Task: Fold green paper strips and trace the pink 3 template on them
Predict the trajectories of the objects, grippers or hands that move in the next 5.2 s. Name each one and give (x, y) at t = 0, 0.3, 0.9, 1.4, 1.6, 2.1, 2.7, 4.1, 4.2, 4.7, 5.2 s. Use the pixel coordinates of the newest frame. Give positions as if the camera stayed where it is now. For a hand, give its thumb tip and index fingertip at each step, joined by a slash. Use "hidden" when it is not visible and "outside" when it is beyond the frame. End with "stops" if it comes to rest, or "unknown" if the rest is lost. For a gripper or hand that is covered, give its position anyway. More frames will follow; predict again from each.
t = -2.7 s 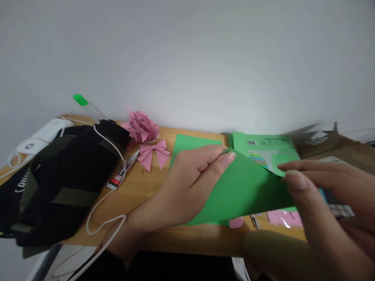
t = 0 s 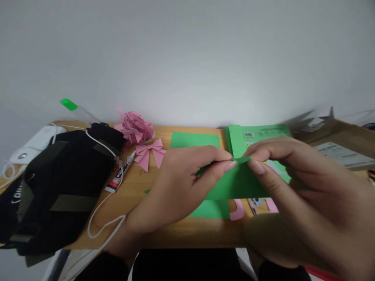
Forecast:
green paper sheet: (233, 183) (232, 183) (141, 163) (202, 202) (202, 200) (200, 200) stops
left hand: (230, 162)/(234, 171) (227, 162)/(227, 172) (233, 193)/(224, 218) (215, 262)/(218, 243) (211, 265)/(215, 242) (202, 232)/(197, 199) (201, 224)/(195, 192) (195, 202)/(188, 176) stops
right hand: (253, 162)/(251, 169) (251, 165)/(251, 170) (242, 206)/(244, 214) (223, 266)/(222, 271) (219, 258)/(216, 260) (217, 253)/(214, 260) (217, 250)/(213, 260) stops

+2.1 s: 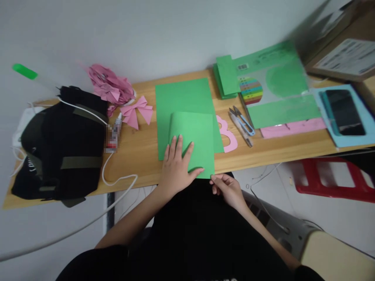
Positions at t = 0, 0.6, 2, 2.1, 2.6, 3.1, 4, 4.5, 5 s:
left hand: (200, 168)/(191, 143) (198, 163)/(189, 138) (191, 147)/(181, 126) (191, 146)/(180, 125) (191, 146)/(180, 125) (192, 146)/(180, 125) (192, 146)/(188, 139) (210, 172)/(191, 140) (197, 156)/(190, 138)

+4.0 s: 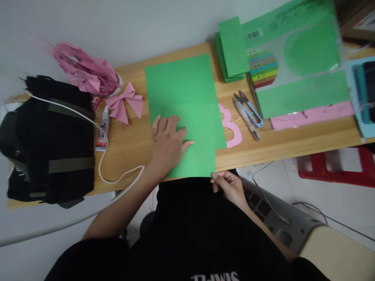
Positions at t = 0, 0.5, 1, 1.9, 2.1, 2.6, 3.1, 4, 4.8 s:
green paper sheet: (192, 137) (193, 134) (193, 137) (191, 140) (190, 141) (190, 142) (188, 148) (187, 147) (188, 152)
left hand: (190, 141)/(186, 133) (211, 169)/(189, 135) (196, 152)/(187, 132) (179, 128)/(177, 113) (180, 128)/(177, 113) (179, 128)/(178, 114) (178, 129)/(175, 117) (178, 158)/(174, 138) (198, 197)/(192, 172)
right hand: (212, 172)/(213, 181) (211, 172)/(213, 181) (212, 173)/(213, 180) (211, 173)/(213, 180) (212, 173)/(213, 180) (213, 179)/(218, 188) (168, 117)/(167, 110) (156, 125)/(166, 106) (160, 130)/(165, 106)

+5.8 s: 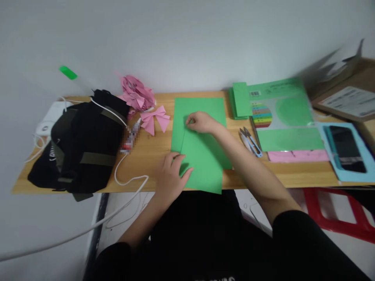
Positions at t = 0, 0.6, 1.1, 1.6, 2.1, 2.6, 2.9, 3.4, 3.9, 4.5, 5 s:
green paper sheet: (203, 156) (205, 154) (222, 138) (232, 130) (267, 126) (224, 134) (217, 137) (223, 128) (227, 122) (213, 143) (230, 130)
left hand: (189, 166)/(184, 157) (192, 147)/(188, 130) (215, 112)/(219, 118) (218, 116)/(223, 124) (173, 139)/(174, 144) (190, 126)/(185, 134) (184, 124)/(181, 133) (195, 138)/(196, 136) (238, 173)/(232, 132) (200, 124)/(210, 123) (190, 123)/(209, 117)
right hand: (190, 127)/(186, 126) (192, 122)/(191, 122) (222, 106)/(223, 110) (252, 97)/(253, 103) unknown

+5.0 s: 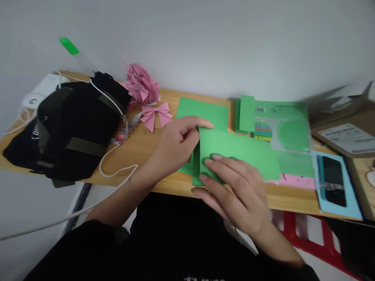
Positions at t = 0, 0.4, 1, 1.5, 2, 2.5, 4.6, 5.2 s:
green paper sheet: (231, 150) (220, 153) (211, 161) (212, 165) (214, 170) (214, 173) (201, 157) (230, 171)
left hand: (192, 132)/(212, 130) (193, 127)/(205, 130) (205, 150)/(197, 138) (202, 153)/(195, 141) (198, 157)/(194, 145) (199, 162)/(195, 146) (210, 160)/(211, 156) (219, 171)/(223, 166)
right hand: (201, 185)/(202, 181) (226, 174)/(221, 166) (239, 150)/(244, 140) (252, 151)/(257, 140) (254, 157)/(268, 146) (253, 158)/(268, 150) (237, 164)/(240, 164) (266, 173)/(269, 177)

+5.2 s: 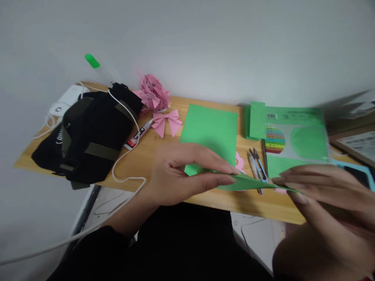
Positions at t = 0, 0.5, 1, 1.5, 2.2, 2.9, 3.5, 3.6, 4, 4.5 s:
green paper sheet: (247, 183) (244, 187) (230, 179) (206, 189) (206, 179) stops
left hand: (237, 183)/(243, 179) (233, 179)/(251, 175) (228, 182)/(206, 183) (207, 183)/(210, 176) (217, 196)/(216, 172) (217, 191)/(217, 170) (213, 190)/(217, 172) (212, 189)/(217, 172) (218, 191)/(216, 171) (219, 194)/(222, 178)

